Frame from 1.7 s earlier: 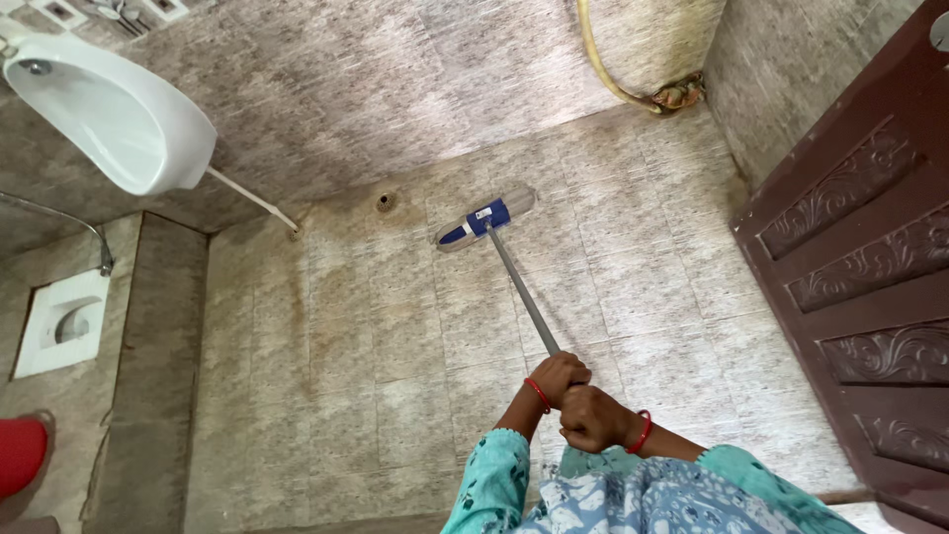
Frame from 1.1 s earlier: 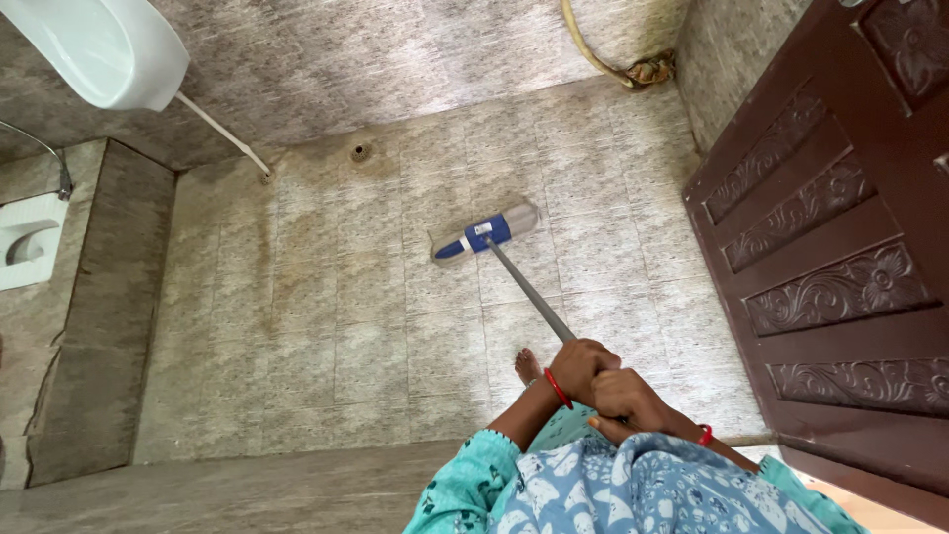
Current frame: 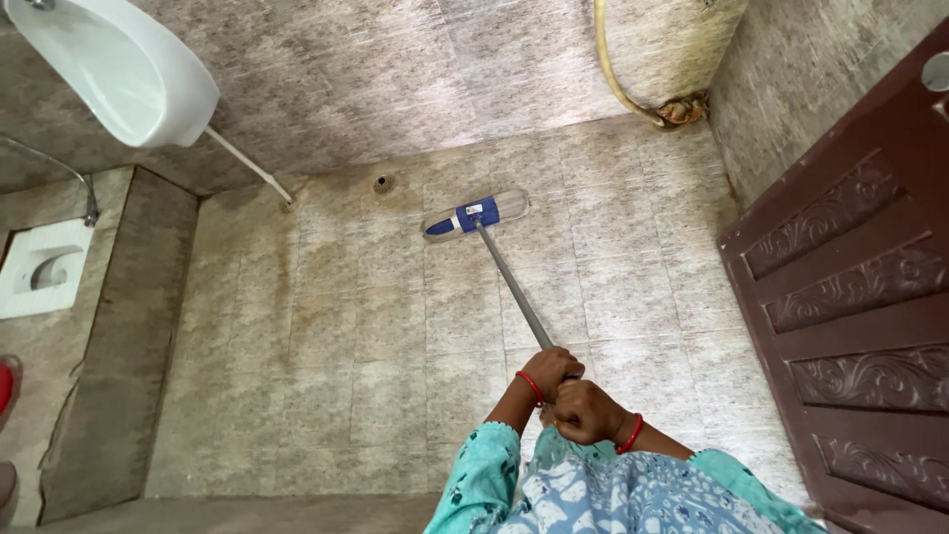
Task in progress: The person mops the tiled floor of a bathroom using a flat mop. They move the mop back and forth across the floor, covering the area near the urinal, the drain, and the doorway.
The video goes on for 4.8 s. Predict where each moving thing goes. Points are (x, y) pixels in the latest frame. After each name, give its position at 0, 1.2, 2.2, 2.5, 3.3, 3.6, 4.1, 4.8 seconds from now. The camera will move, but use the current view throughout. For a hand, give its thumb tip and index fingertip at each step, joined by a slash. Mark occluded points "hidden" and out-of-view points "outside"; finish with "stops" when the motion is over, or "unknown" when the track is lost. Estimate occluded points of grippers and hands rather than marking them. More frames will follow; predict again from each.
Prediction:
blue flat mop with gray handle: (500, 263) (465, 213) (523, 302) (495, 248) (499, 273) (510, 299) (490, 228) (490, 234)
left hand: (574, 386)/(568, 380) (546, 332)/(543, 321) (636, 460)/(635, 441) (588, 395)/(587, 380) (589, 399)/(583, 387) (621, 440)/(618, 418) (575, 360)/(578, 344) (567, 357)/(564, 350)
right hand: (562, 423)/(580, 421) (517, 346)/(535, 344) (605, 486)/(630, 487) (556, 408)/(576, 405) (559, 420)/(580, 421) (584, 479)/(602, 471) (537, 363)/(560, 362) (536, 375)/(555, 376)

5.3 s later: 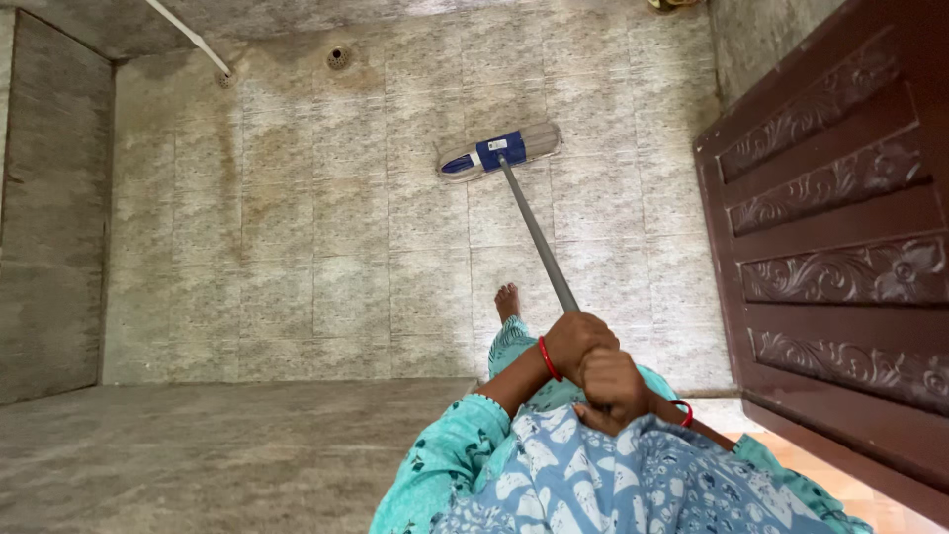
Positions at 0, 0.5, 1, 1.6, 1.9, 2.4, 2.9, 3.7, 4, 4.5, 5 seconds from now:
blue flat mop with gray handle: (523, 206) (480, 92) (484, 110) (533, 229) (526, 201) (491, 111) (525, 172) (512, 188) (486, 141) (512, 178) (545, 235)
left hand: (608, 377)/(612, 354) (540, 260)/(546, 245) (556, 267)/(553, 258) (618, 366)/(628, 342) (601, 340)/(614, 328) (549, 271)/(547, 258) (599, 318)/(601, 305) (587, 335)/(599, 320) (556, 284)/(554, 274) (587, 313)/(582, 303) (637, 368)/(648, 346)
right hand: (574, 403)/(606, 401) (515, 267)/(531, 267) (535, 283)/(547, 283) (613, 405)/(640, 399) (592, 376)/(623, 378) (527, 290)/(540, 295) (576, 339)/(603, 342) (573, 365)/(606, 366) (532, 308)/(553, 311) (562, 337)/(590, 341) (616, 393)/(658, 400)

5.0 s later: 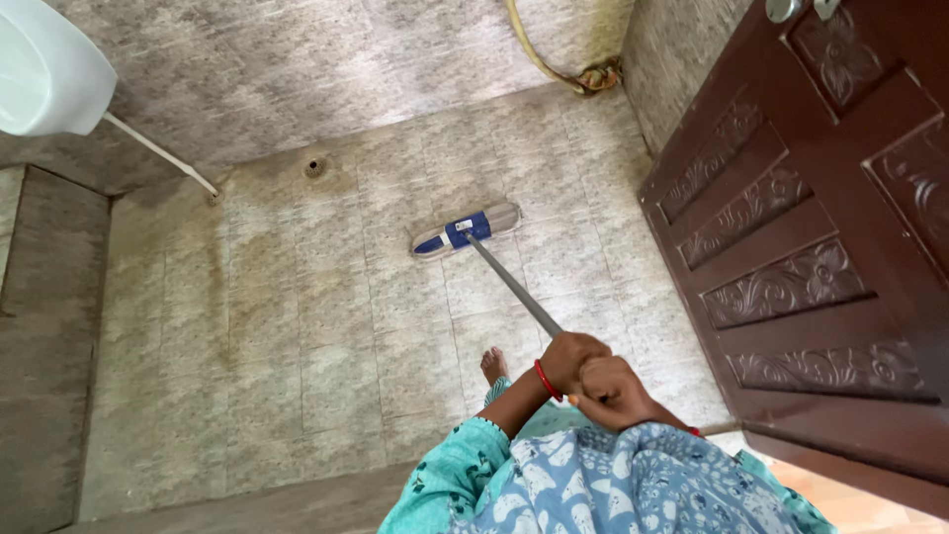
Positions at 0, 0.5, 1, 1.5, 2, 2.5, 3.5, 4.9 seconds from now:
blue flat mop with gray handle: (498, 268) (456, 211) (452, 204) (483, 279) (450, 251) (417, 199) (457, 251) (461, 281)
left hand: (604, 383)/(610, 360) (546, 319)/(548, 301) (532, 310)/(533, 303) (581, 395)/(590, 366) (555, 376)/(560, 358) (505, 313)/(505, 301) (558, 377)/(565, 361) (579, 399)/(588, 369)
right hand: (575, 397)/(612, 397) (519, 319)/(547, 319) (501, 326)/(513, 330) (552, 414)/(585, 412) (529, 385)/(561, 384) (478, 325)/(497, 326) (525, 391)/(556, 388) (543, 419)/(575, 405)

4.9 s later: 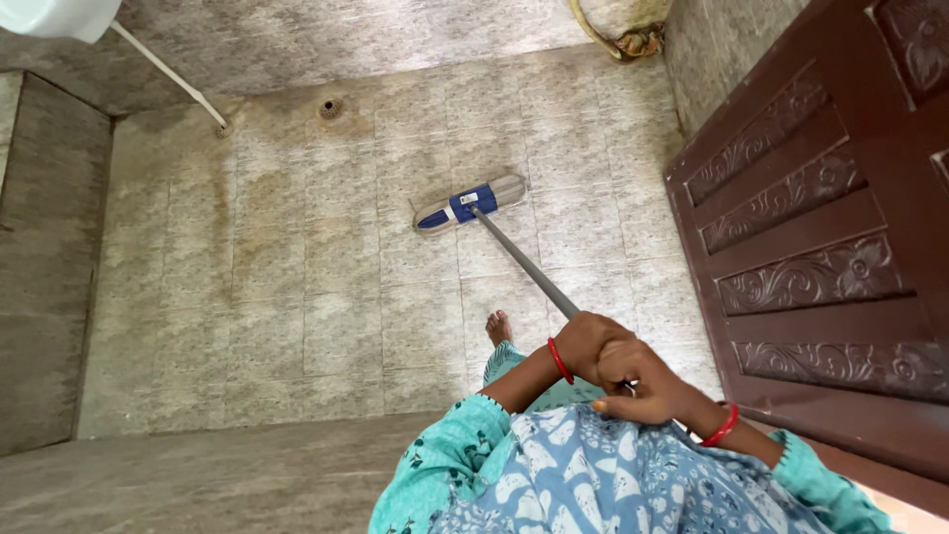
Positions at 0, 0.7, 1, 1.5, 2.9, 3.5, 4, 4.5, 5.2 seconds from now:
blue flat mop with gray handle: (510, 248) (438, 132) (450, 149) (514, 240) (473, 183) (492, 245) (424, 149) (445, 184) (456, 241)
left hand: (619, 380)/(632, 350) (527, 266)/(529, 250) (535, 265)/(536, 256) (616, 367)/(624, 342) (565, 305)/(565, 293) (603, 384)/(617, 366) (524, 280)/(526, 260) (540, 310)/(543, 298) (585, 379)/(593, 346)
right hand: (597, 403)/(632, 391) (497, 275)/(518, 275) (509, 284)/(532, 286) (585, 387)/(626, 386) (537, 317)/(566, 317) (584, 405)/(626, 402) (487, 281)/(512, 281) (511, 323)/(536, 322) (551, 405)/(585, 396)

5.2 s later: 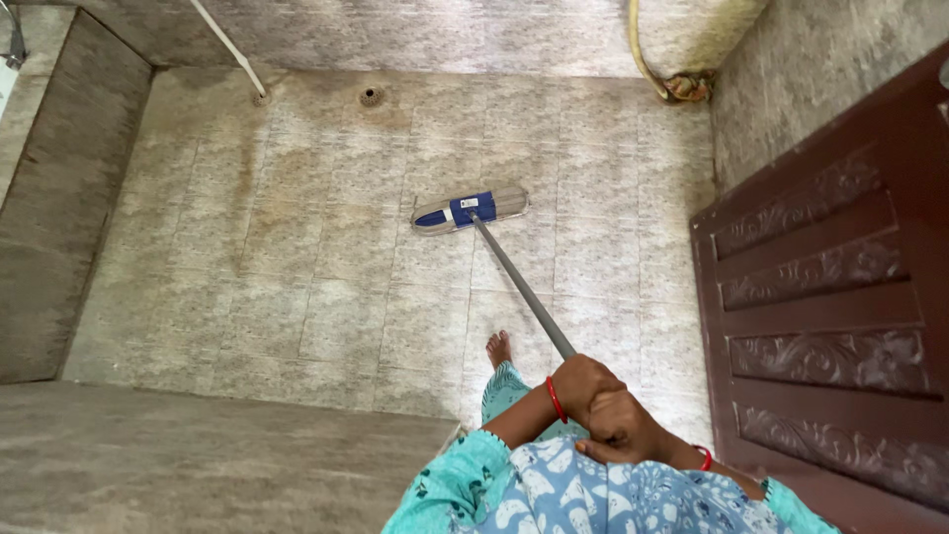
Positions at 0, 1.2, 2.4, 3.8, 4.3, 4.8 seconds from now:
blue flat mop with gray handle: (504, 261) (533, 273) (489, 153) (509, 172) (541, 229) (621, 309)
left hand: (608, 421)/(621, 390) (654, 430)/(644, 410) (550, 296)/(553, 282) (575, 315)/(571, 307) (626, 356)/(634, 344) (719, 520)/(729, 505)
right hand: (580, 446)/(616, 443) (620, 449)/(659, 452) (515, 294)/(537, 303) (538, 329)/(562, 340) (598, 364)/(612, 372) (692, 529)/outside

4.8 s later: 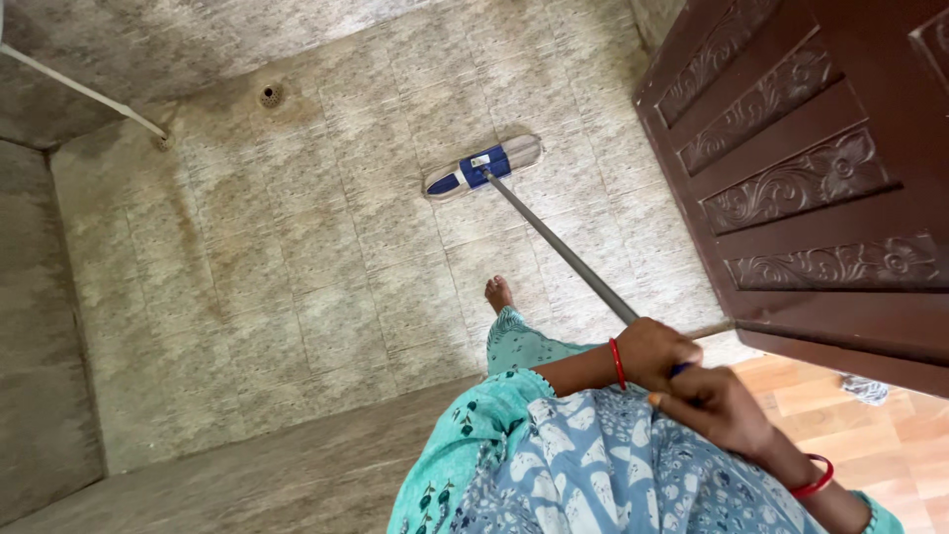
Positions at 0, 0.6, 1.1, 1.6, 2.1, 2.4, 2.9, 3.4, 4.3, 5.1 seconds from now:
blue flat mop with gray handle: (540, 227) (464, 130) (479, 154) (523, 220) (466, 129) (445, 71) (507, 155) (557, 210) (536, 100) (593, 200)
left hand: (686, 384)/(690, 368) (562, 272)/(562, 259) (579, 279)/(574, 272) (647, 373)/(662, 355) (561, 292)/(566, 276) (519, 220)/(522, 211) (606, 289)/(612, 279) (664, 388)/(667, 372) (590, 260)/(593, 250) (680, 389)/(684, 377)
right hand: (658, 403)/(705, 412) (522, 282)/(540, 285) (535, 299)/(560, 306) (612, 390)/(654, 398) (522, 293)/(553, 300) (475, 224)/(495, 234) (572, 298)/(588, 307) (640, 393)/(679, 413) (549, 259)/(571, 272) (670, 393)/(688, 415)

